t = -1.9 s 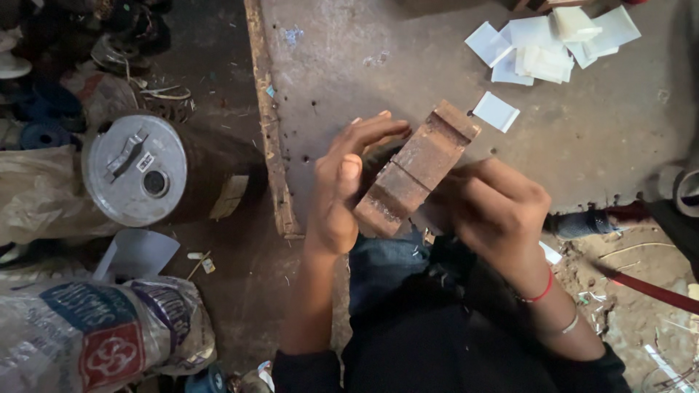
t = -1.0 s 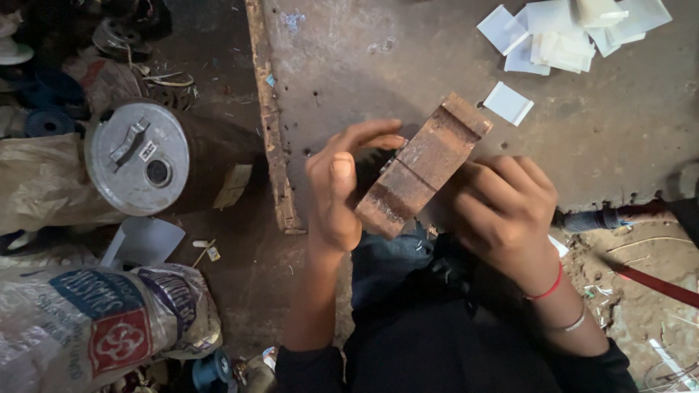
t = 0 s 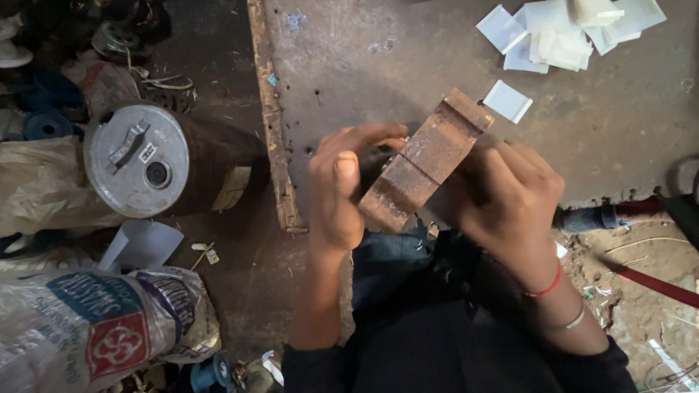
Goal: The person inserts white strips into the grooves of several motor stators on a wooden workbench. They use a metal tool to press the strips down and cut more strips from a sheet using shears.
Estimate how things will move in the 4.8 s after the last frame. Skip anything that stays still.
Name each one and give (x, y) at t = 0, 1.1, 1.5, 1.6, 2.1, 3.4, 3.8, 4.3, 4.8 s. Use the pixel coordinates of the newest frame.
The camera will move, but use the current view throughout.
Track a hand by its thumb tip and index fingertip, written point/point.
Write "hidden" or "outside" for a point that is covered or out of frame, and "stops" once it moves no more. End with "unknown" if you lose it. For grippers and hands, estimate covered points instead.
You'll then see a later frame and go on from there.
rusty motor stator: (426, 159) (423, 157) (421, 153) (412, 163) (420, 133) stops
large metal shears: (690, 180) (690, 180) (690, 180) (690, 180) outside (668, 248) (534, 276) (536, 268) (533, 265)
white insulation strip: hidden hidden hidden hidden hidden (578, 192) (527, 181) (535, 184) (536, 190)
left hand: (342, 159)/(402, 131) (329, 160)/(387, 132) (396, 178)/(416, 164) (427, 156)/(429, 150) (476, 169)/(459, 153) (584, 177)/(595, 164) (521, 172)/(539, 153) (524, 180)/(538, 163) (526, 186)/(538, 174)
right hand: (463, 185)/(473, 167) (468, 169)/(477, 167) (513, 167)/(533, 179) (510, 172)/(528, 182) outside (580, 282)/(592, 261) (533, 347)/(543, 275) (520, 338)/(555, 262) (506, 323)/(550, 253)

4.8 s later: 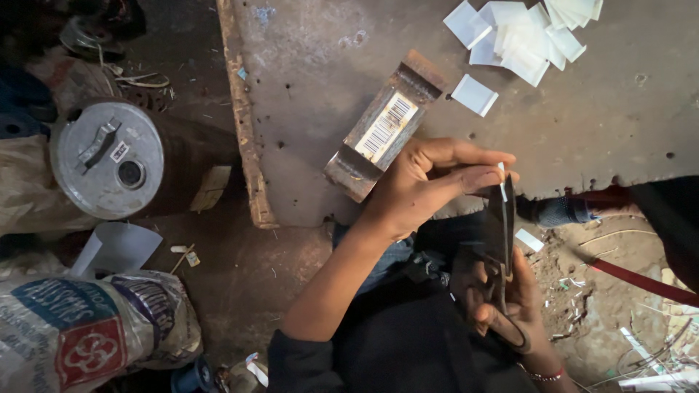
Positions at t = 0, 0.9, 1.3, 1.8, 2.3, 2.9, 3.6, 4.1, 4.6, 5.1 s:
large metal shears: (501, 257) (496, 254) (494, 253) (495, 257) (536, 265) (492, 266) (490, 262) (498, 264) outside (695, 170)
white insulation strip: (500, 182) (499, 187) (499, 189) (494, 191) (488, 192) (488, 172) (497, 191) (503, 196) (496, 184) (511, 248)
left hand: (491, 179)/(502, 167) (495, 183)/(508, 171) (494, 183)/(508, 172) (493, 181)/(509, 166) (486, 182)/(488, 171) (475, 172)/(495, 160) (489, 190)/(499, 180) (499, 195)/(512, 182) (496, 186)/(517, 164) (483, 246)/(487, 223)
right hand: (479, 315)/(519, 245) (485, 316)/(521, 240) (476, 315)/(521, 243) (475, 311)/(521, 240) (510, 328)/(570, 257) (493, 329)/(516, 245) (478, 315)/(509, 241) (475, 314)/(504, 245) (639, 192)/(680, 172) (537, 243)/(542, 244)

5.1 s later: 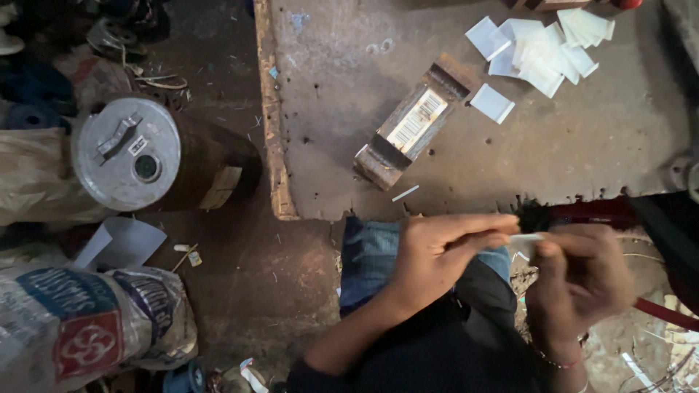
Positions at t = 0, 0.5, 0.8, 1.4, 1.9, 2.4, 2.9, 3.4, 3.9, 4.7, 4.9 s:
large metal shears: (684, 147) (684, 147) (684, 147) (684, 147) (684, 147) (684, 147) (684, 147) outside (525, 237) (512, 235) (507, 233)
white insulation strip: (525, 240) (501, 250) (506, 259) (430, 177) (432, 176) (433, 175) (476, 208) (494, 162) (506, 167) (503, 167) (501, 165)
left hand: (499, 236)/(503, 215) (477, 250)/(483, 227) (491, 274)/(500, 258) (360, 222)/(352, 188) (364, 197)/(361, 137) (362, 201)/(350, 159) (488, 215)/(495, 201) (490, 172)/(496, 164) (508, 170)/(509, 171) (505, 170)/(504, 174) (504, 170)/(503, 173)
right hand: (550, 236)/(554, 239) (508, 256)/(529, 240) (527, 261)/(528, 261) (446, 194)/(455, 180) (431, 167)/(438, 159) (445, 192)/(457, 178) (643, 210)/(637, 192) (632, 245)/(662, 222) (494, 304)/(492, 255) (474, 302)/(525, 247) (472, 297)/(523, 244)

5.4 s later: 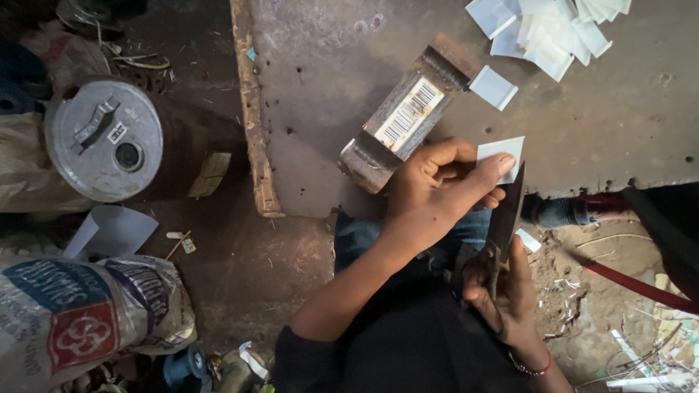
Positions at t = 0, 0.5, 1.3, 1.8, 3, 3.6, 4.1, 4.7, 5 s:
large metal shears: (499, 242) (496, 240) (492, 238) (496, 232) (695, 182) outside outside outside hidden
white insulation strip: (500, 159) (500, 158) (491, 165) (495, 169) (482, 170) (499, 248) (486, 283) (423, 172) hidden
left hand: (503, 166)/(502, 170) (504, 166)/(500, 171) (501, 172)/(484, 182) (504, 175)/(488, 186) (499, 181)/(505, 168) (485, 264)/(484, 236) (489, 324)/(488, 292) (351, 242)/(341, 204) (317, 196)/(333, 118)
right hand: (467, 294)/(521, 240) (465, 291)/(520, 237) (460, 287)/(516, 238) (461, 280)/(520, 233) (645, 215)/(672, 186) (514, 250)/(516, 239) (512, 266)/(512, 266) (440, 189)/(446, 173) (420, 161)/(425, 149)

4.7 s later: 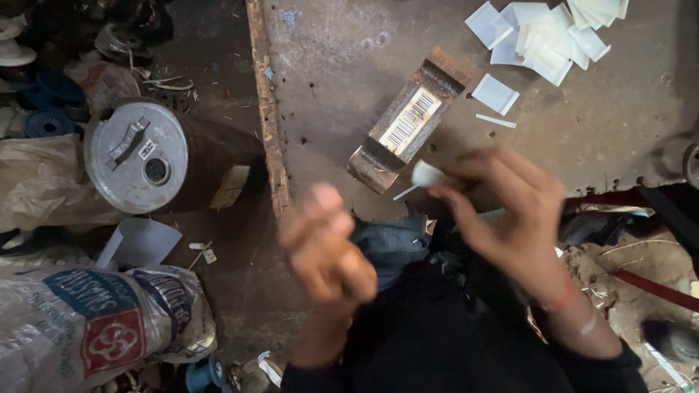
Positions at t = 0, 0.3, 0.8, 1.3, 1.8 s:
left hand: (362, 239)/(352, 205) (330, 197)/(344, 128) (341, 196)/(365, 126) (348, 198)/(368, 132) (362, 202)/(369, 137)
right hand: (446, 191)/(450, 176) (426, 166)/(431, 154) (431, 165)/(434, 155) (426, 165)/(433, 158) (420, 187)/(448, 174)

